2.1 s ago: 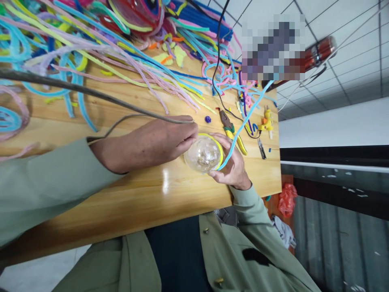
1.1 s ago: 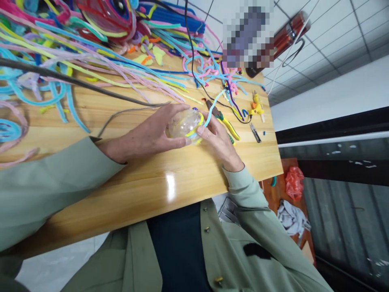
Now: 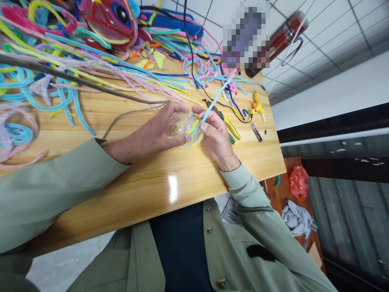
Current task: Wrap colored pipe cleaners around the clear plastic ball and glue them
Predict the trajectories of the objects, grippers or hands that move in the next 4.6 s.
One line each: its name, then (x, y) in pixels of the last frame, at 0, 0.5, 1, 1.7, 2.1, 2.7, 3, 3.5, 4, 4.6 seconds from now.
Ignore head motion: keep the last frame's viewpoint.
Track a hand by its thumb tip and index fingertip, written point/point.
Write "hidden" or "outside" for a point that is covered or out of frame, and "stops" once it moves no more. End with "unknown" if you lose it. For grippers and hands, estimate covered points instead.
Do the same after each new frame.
clear plastic ball with yellow band: (185, 128) (185, 128) (186, 128) (188, 131) (187, 130) (187, 130) (188, 132) stops
light blue pipe cleaner: (213, 105) (230, 108) (231, 111) (236, 114) (238, 113) (257, 124) (253, 112) (248, 104) (220, 110) (212, 113)
left hand: (195, 139)/(188, 116) (193, 132)/(189, 115) (192, 137)/(188, 115) (194, 134)/(192, 115) (192, 134)/(190, 115) (190, 134)/(188, 113) (192, 137)/(191, 116) (189, 140)/(191, 117) (193, 146)/(197, 117) (197, 147)/(195, 119)
right hand: (198, 124)/(197, 119) (195, 120)/(199, 125) (197, 123)/(201, 127) (197, 124)/(201, 127) (197, 127)/(201, 128) (200, 128)/(205, 130) (198, 123)/(207, 122) (199, 126)/(207, 118) (199, 127)/(203, 115) (196, 127)/(199, 118)

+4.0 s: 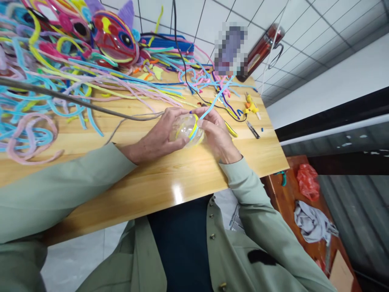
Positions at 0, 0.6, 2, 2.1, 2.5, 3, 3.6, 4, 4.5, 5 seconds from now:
clear plastic ball with yellow band: (187, 131) (186, 130) (189, 133) (189, 133) (189, 134) (189, 133) (190, 135) (190, 136) (192, 134) (192, 137)
light blue pipe cleaner: (211, 106) (205, 110) (202, 112) (202, 112) (203, 114) (205, 117) (202, 120) (201, 121) (202, 121) (202, 127)
left hand: (189, 139)/(192, 114) (194, 140)/(191, 117) (197, 145)/(195, 118) (198, 143)/(193, 119) (195, 146)/(193, 120) (194, 149)/(198, 122) (193, 151)/(199, 124) (195, 151)/(198, 125) (199, 148)/(200, 119) (197, 151)/(197, 126)
right hand: (194, 121)/(198, 113) (191, 122)/(195, 116) (191, 126)/(196, 118) (191, 125)/(195, 118) (193, 122)/(195, 119) (195, 121)/(196, 120) (193, 122)/(196, 121) (192, 124)/(195, 122) (193, 125)/(199, 122) (197, 122)/(199, 123)

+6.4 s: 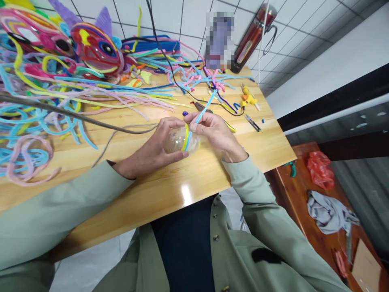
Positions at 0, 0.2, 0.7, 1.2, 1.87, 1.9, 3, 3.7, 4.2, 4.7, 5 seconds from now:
left hand: (188, 156)/(187, 128) (188, 157)/(188, 129) (189, 148)/(185, 127) (189, 153)/(190, 129) (194, 146)/(182, 130) (194, 146)/(183, 130) (193, 146)/(185, 128) (192, 151)/(186, 132) (189, 151)/(190, 138) (189, 151)/(187, 134) (190, 149)/(186, 127)

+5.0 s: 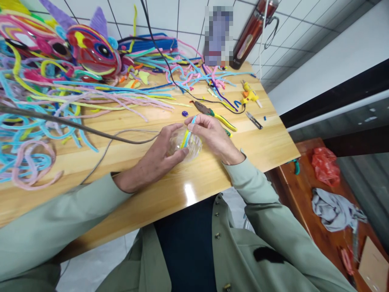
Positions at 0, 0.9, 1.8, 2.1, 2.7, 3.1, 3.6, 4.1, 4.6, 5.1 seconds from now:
light blue pipe cleaner: (188, 140) (189, 142) (189, 142) (190, 142) (190, 141) (187, 140) (188, 142) (185, 136) (185, 133) (185, 132)
right hand: (182, 125)/(193, 131) (183, 127)/(192, 131) (185, 128)/(192, 132) (185, 128)/(193, 131) (185, 129)/(194, 132) (182, 134)/(190, 135) (181, 131)/(184, 121) (180, 131)/(183, 120) (181, 138)/(184, 122) (180, 140)/(183, 122)

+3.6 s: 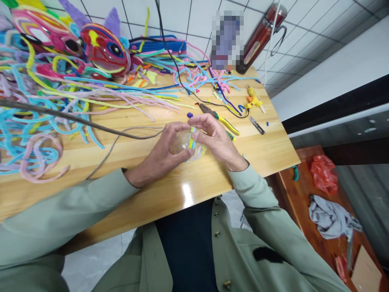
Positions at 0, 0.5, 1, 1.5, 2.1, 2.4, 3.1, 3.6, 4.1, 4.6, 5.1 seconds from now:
light blue pipe cleaner: (193, 144) (191, 138) stops
right hand: (188, 133)/(190, 123) (188, 134)/(189, 122) (188, 139)/(190, 124) (187, 142)/(190, 124) (189, 147)/(189, 126) (190, 149)/(189, 126) (189, 150)/(190, 126) (189, 150)/(190, 127) (190, 148)/(190, 127) (189, 151)/(191, 127) (188, 153)/(190, 129)

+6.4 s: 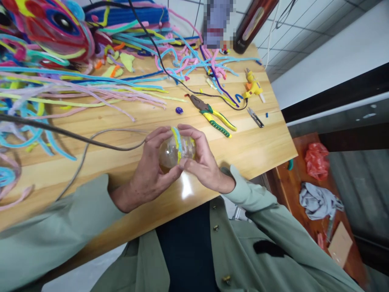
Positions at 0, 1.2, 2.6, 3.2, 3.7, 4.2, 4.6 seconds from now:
clear plastic ball with yellow band: (177, 150) (167, 139) (157, 125) (117, 98) (140, 126) (143, 135) (140, 137)
light blue pipe cleaner: (179, 142) (169, 136) (151, 134) (120, 109) (137, 131) (142, 130) (144, 131)
yellow hot glue gun: (253, 87) (253, 87) (281, 58) (255, 64) (222, 78) (192, 125) (188, 129)
left hand: (184, 165)/(175, 134) (173, 148)/(159, 119) (137, 109)/(154, 108) (62, 69)/(122, 79) (137, 135)/(118, 101) (152, 149)/(131, 116) (155, 150)/(132, 117)
right hand: (175, 164)/(177, 133) (242, 122)/(242, 120) (258, 75)/(261, 83) (232, 79)/(237, 88) (213, 106)/(209, 104) (191, 144)/(191, 139) (188, 146)/(199, 144)

